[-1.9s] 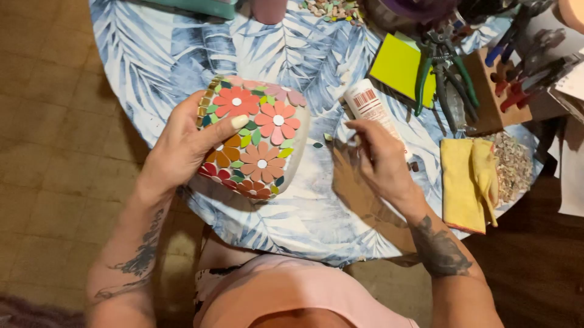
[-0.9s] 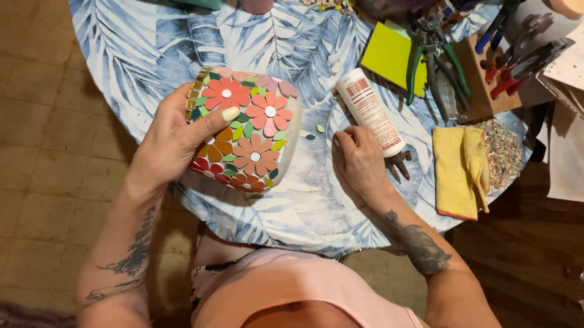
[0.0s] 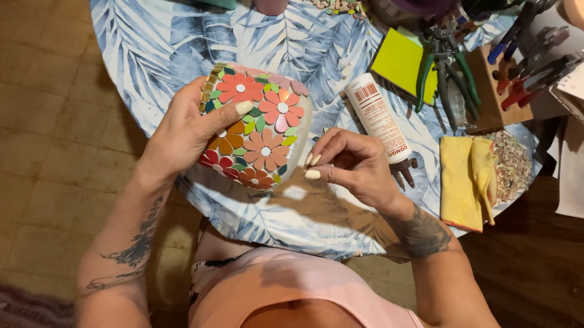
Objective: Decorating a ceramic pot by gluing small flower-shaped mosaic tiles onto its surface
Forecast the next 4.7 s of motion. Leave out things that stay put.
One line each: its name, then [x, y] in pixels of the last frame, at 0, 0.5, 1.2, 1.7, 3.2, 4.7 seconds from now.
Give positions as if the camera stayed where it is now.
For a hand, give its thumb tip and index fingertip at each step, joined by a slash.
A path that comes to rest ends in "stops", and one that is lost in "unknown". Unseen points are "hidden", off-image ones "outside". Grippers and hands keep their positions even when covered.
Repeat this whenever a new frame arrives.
small green leaf tile: [307, 168] [302, 159] [292, 154] [291, 157] hidden [287, 155]
right hand: [308, 173]/[315, 163] [303, 159]/[310, 155] [294, 147]/[298, 144] [289, 153]/[307, 147] [294, 195]/[287, 162] [378, 139]/[403, 109]

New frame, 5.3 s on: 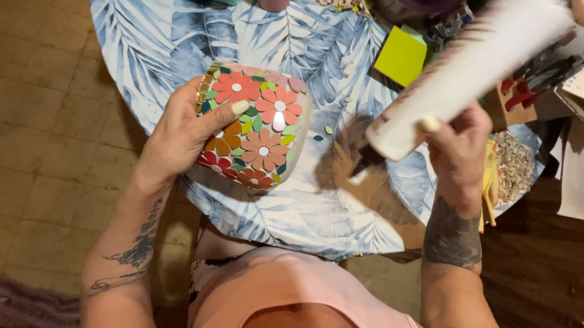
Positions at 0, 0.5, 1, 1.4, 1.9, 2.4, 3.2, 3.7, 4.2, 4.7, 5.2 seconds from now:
white Congo glue bottle: [470, 77] [465, 87] [465, 135] [465, 150] [460, 155] [463, 159] [456, 167] [458, 164] [413, 84] [380, 121] [380, 121]
small light green leaf tile: [354, 147] [354, 147] [354, 147] [354, 147] [354, 147] [354, 147] [354, 147] [354, 147] [354, 147] [354, 147] [349, 130]
right hand: [424, 121]/[432, 86] [415, 129]/[427, 105] [477, 150]/[451, 103] [404, 175]/[465, 116] [452, 179]/[441, 123] [481, 183]/[451, 124] [442, 160]/[427, 117] [458, 165]/[444, 125] [404, 111]/[413, 76] [354, 149]/[355, 138] [354, 122]/[347, 127]

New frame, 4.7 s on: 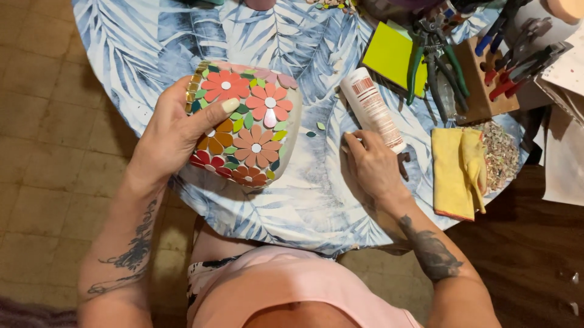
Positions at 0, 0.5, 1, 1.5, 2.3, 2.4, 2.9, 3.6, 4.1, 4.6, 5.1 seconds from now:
small light green leaf tile: [345, 149] [341, 127] [300, 139] [293, 141] [289, 140] [289, 140] stops
right hand: [347, 146]/[347, 135] [345, 119]/[338, 125] [317, 138]/[309, 133] [307, 135]/[298, 131] [294, 137]/[298, 137] [292, 138]/[299, 139] [293, 140]/[297, 137] [296, 184]/[287, 144] [304, 148]/[310, 132] [292, 147]/[299, 134] [293, 147]/[297, 138]

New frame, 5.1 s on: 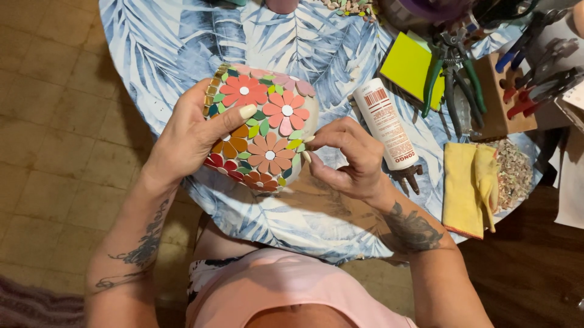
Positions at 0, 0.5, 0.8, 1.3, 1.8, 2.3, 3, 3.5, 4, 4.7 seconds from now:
small light green leaf tile: [302, 148] [308, 139] stops
right hand: [308, 151]/[312, 142] [315, 143]/[320, 131] [312, 137]/[316, 127] [310, 139]/[317, 130] [308, 139]/[316, 130] [322, 135]/[312, 134] [310, 143]/[319, 131] stops

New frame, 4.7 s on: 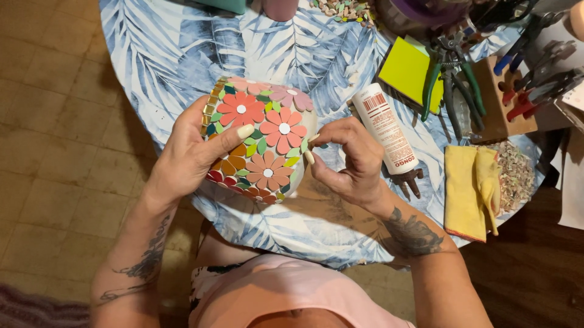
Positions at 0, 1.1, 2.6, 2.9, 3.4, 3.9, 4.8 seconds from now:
right hand: [311, 151]/[317, 139] [311, 153]/[317, 142] [310, 156]/[316, 144] [308, 155]/[316, 147] [308, 155]/[315, 147] [309, 153]/[318, 145] [319, 190]/[317, 149]

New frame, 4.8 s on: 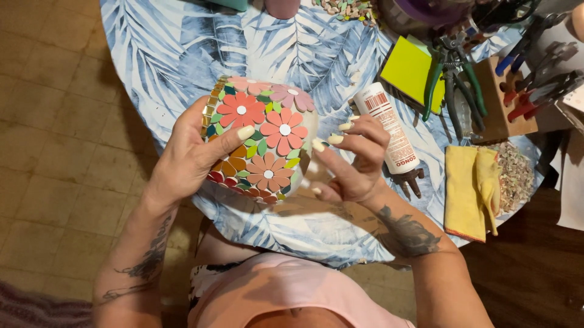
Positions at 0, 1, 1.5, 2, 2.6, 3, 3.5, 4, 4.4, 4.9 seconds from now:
white Congo glue bottle: [388, 129] [388, 129] [388, 129] [388, 129] [388, 129] [388, 129] [388, 129] [385, 131] [477, 63] [467, 72]
small light green leaf tile: [304, 149] [304, 150] [304, 151] [303, 151] [302, 153] [302, 152] [303, 152] [302, 150] [296, 153] [295, 158]
left hand: [248, 131]/[244, 110] [246, 131]/[245, 109] [247, 132]/[243, 112] [245, 131]/[244, 109] [248, 130]/[244, 111] [246, 131]/[245, 109] [248, 132]/[242, 115] [245, 131]/[241, 113] [240, 134]/[240, 106] [237, 140]/[233, 111]
right hand: [319, 190]/[317, 148] [314, 150]/[315, 139] [312, 153]/[313, 143] [323, 162]/[325, 138] [314, 193]/[301, 154] [322, 182]/[302, 152] [333, 143]/[335, 102] [374, 152]/[399, 135] [449, 109]/[444, 76] [442, 113]/[457, 19]

